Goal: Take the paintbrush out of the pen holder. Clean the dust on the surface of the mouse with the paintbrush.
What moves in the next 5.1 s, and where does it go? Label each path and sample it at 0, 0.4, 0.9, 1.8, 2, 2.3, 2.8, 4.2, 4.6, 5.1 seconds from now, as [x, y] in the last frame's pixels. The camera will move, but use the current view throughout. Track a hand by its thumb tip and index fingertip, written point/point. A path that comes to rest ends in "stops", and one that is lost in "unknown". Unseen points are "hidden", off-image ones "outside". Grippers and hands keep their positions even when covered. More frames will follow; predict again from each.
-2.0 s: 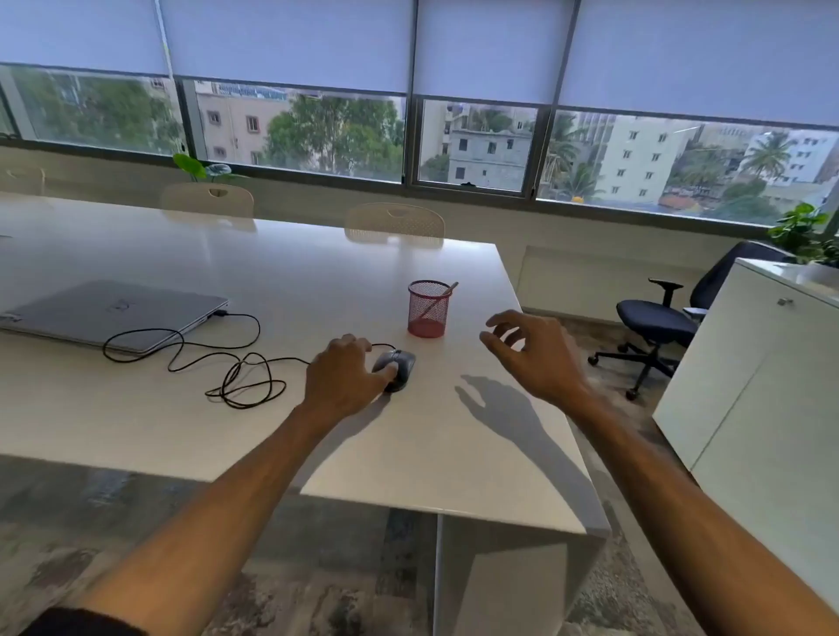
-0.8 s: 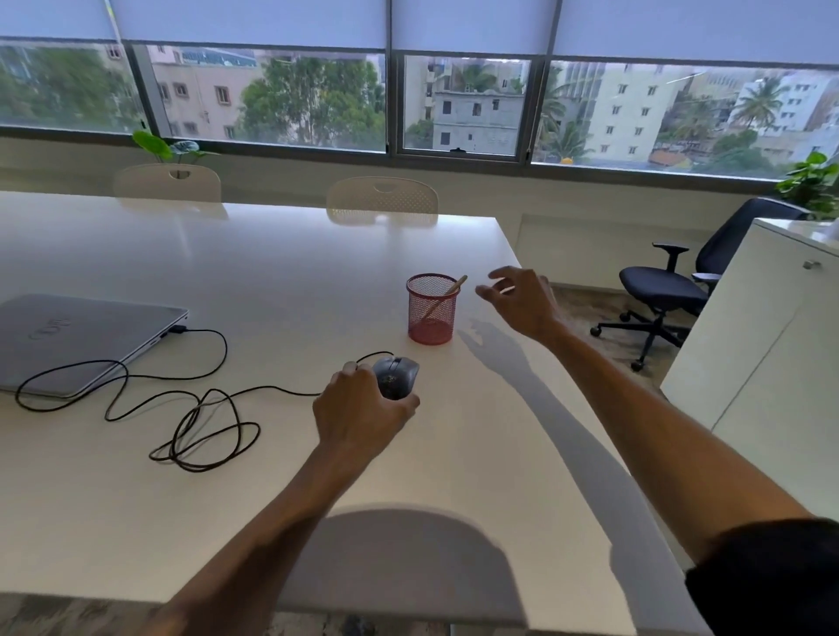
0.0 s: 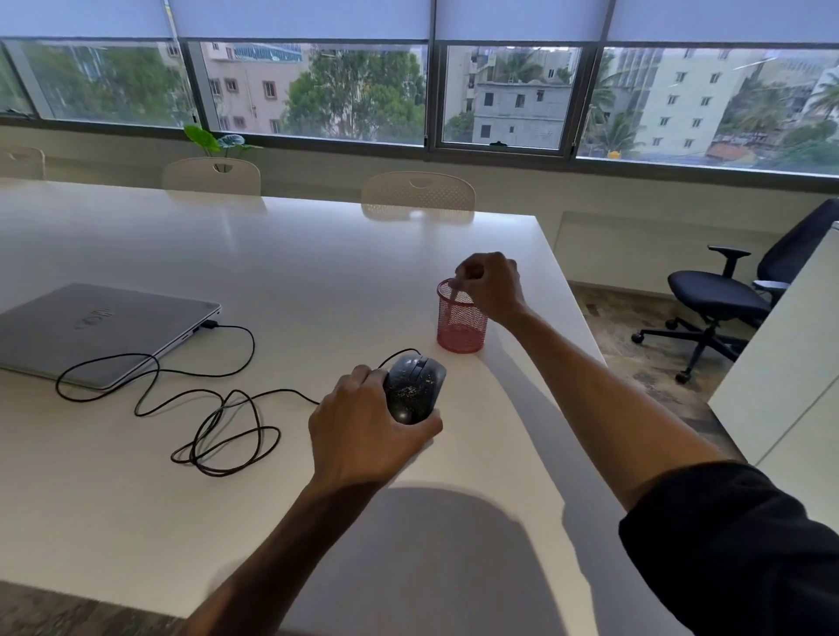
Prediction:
black wired computer mouse: [413, 388] [406, 397] [394, 455] outside outside outside outside outside outside outside
wooden-handled paintbrush: [458, 286] [474, 265] [484, 344] [610, 624] outside outside outside outside outside outside
left hand: [444, 407]/[398, 381] [436, 417]/[392, 392] [425, 489]/[375, 438] outside outside outside outside outside outside outside
right hand: [454, 285]/[458, 281] [484, 251]/[483, 252] [499, 322]/[507, 312] outside/[546, 607] outside outside outside outside outside outside

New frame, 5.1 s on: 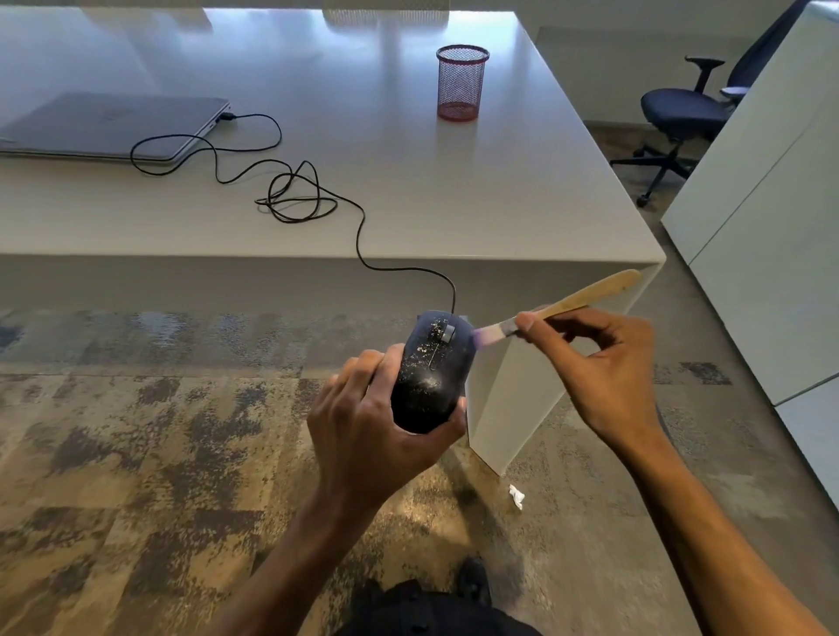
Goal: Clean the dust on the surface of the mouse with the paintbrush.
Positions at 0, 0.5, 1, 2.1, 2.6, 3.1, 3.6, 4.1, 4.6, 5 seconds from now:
wooden-handled paintbrush: [556, 308] [554, 302] [554, 307] [536, 386] [554, 345] [565, 316] [575, 320] [528, 341] [512, 335] [482, 350]
right hand: [524, 317]/[525, 310] [520, 309]/[521, 305] [516, 321]/[516, 310] [496, 396]/[506, 378] [508, 358]/[521, 340] [531, 316]/[543, 304] [537, 330]/[540, 320] [497, 352]/[500, 341] [469, 364]/[471, 346] [452, 360]/[456, 343]

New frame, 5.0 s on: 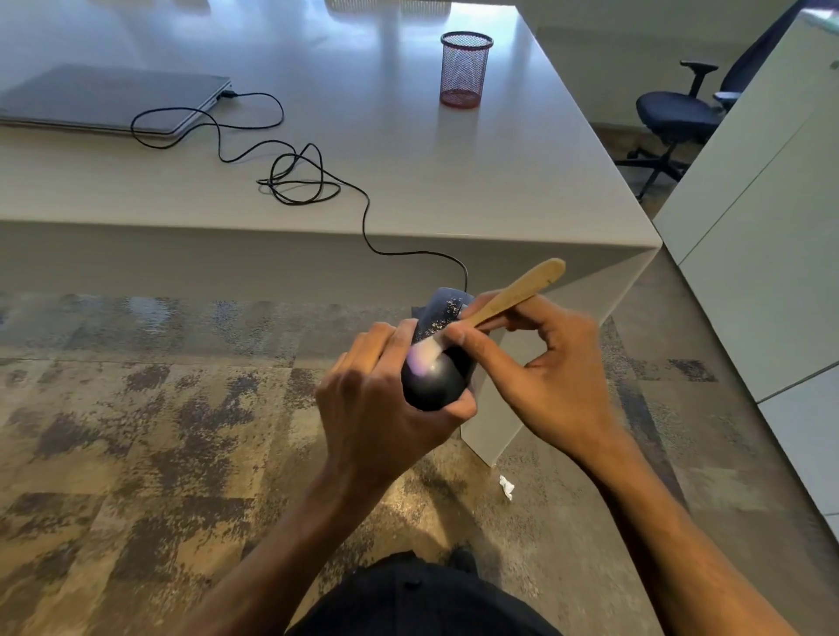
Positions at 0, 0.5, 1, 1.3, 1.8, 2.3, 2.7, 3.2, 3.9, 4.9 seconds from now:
black wired computer mouse: [439, 351] [441, 356] [441, 355] [445, 355] [449, 357] [449, 356] [447, 351] [434, 342] [443, 346] [460, 354]
wooden-handled paintbrush: [488, 312] [493, 298] [496, 293] [526, 262] [515, 266] [528, 238] [529, 233] [465, 327] [536, 331] [605, 275]
left hand: [469, 381]/[416, 328] [472, 384]/[418, 331] [468, 383]/[414, 333] [471, 385]/[417, 333] [476, 389]/[422, 335] [476, 390]/[423, 331] [469, 385]/[417, 326] [462, 359]/[409, 322] [466, 372]/[416, 326] [490, 383]/[432, 334]
right hand: [458, 322]/[462, 306] [458, 306]/[467, 291] [473, 303]/[475, 288] [491, 278]/[492, 266] [487, 276]/[489, 264] [494, 248]/[496, 239] [494, 240]/[497, 231] [433, 344]/[427, 330] [503, 342]/[502, 333] [572, 275]/[568, 271]

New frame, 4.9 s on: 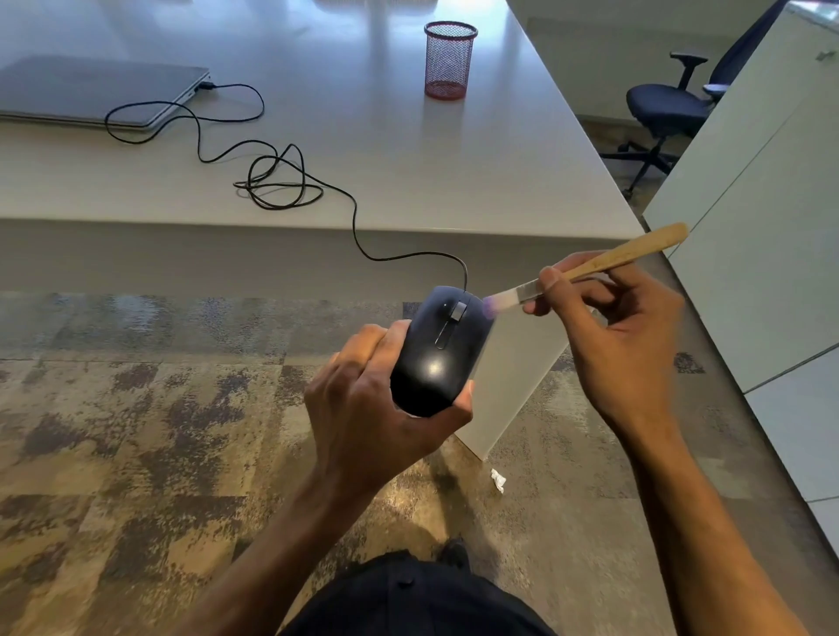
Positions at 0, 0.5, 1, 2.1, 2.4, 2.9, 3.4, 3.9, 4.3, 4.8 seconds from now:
wooden-handled paintbrush: [585, 269] [566, 281] [557, 290] [553, 278] [556, 265] [546, 280] [534, 258] [521, 259] [527, 258] [524, 267]
right hand: [552, 269]/[548, 265] [536, 275]/[532, 272] [524, 284]/[517, 285] [520, 270]/[516, 269] [523, 259]/[523, 255] [507, 276]/[504, 280] [495, 257]/[493, 272] [484, 258]/[482, 271] stops

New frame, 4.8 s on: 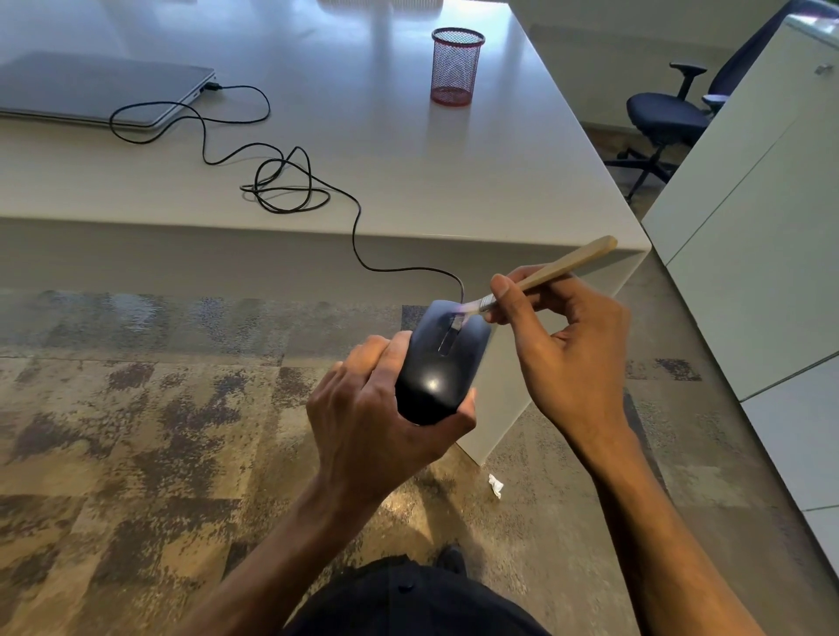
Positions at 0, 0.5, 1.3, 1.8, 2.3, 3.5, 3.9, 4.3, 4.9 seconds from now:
wooden-handled paintbrush: [537, 278] [532, 278] [532, 285] [531, 278] [547, 275] [548, 264] [514, 276] [524, 276] [535, 298]
right hand: [500, 273]/[497, 279] [499, 273]/[499, 268] [500, 279]/[498, 273] [501, 274]/[503, 264] [513, 272]/[512, 270] [515, 265]/[509, 264] [476, 290]/[474, 299] [492, 283]/[488, 292] [497, 300]/[491, 303]

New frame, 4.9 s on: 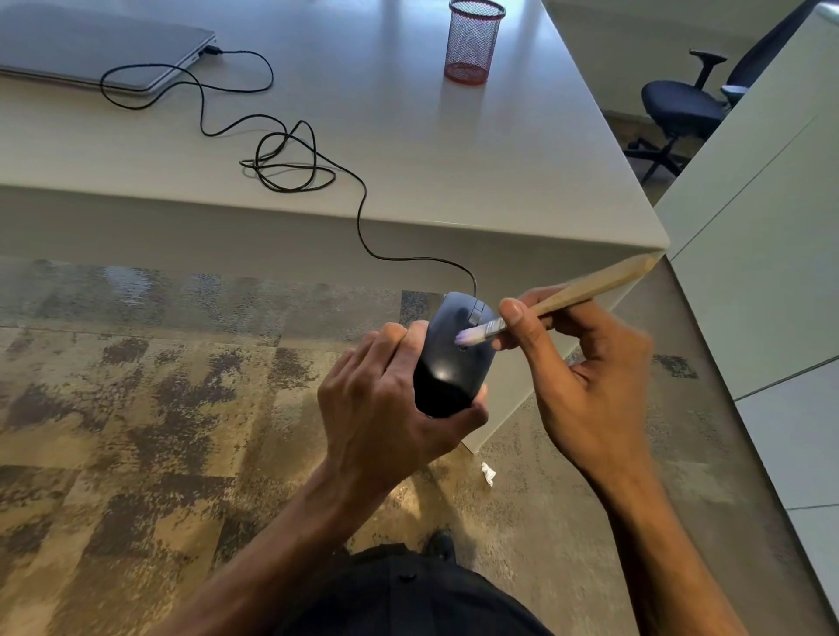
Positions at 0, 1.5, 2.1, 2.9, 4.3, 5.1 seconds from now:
wooden-handled paintbrush: [557, 300] [552, 294] [551, 291] [543, 291] [530, 300] [522, 297]
right hand: [516, 301]/[508, 302] [515, 294]/[508, 295] [514, 289]/[508, 290] [508, 289]/[499, 288] [492, 306]/[480, 309] [483, 304]/[473, 306]

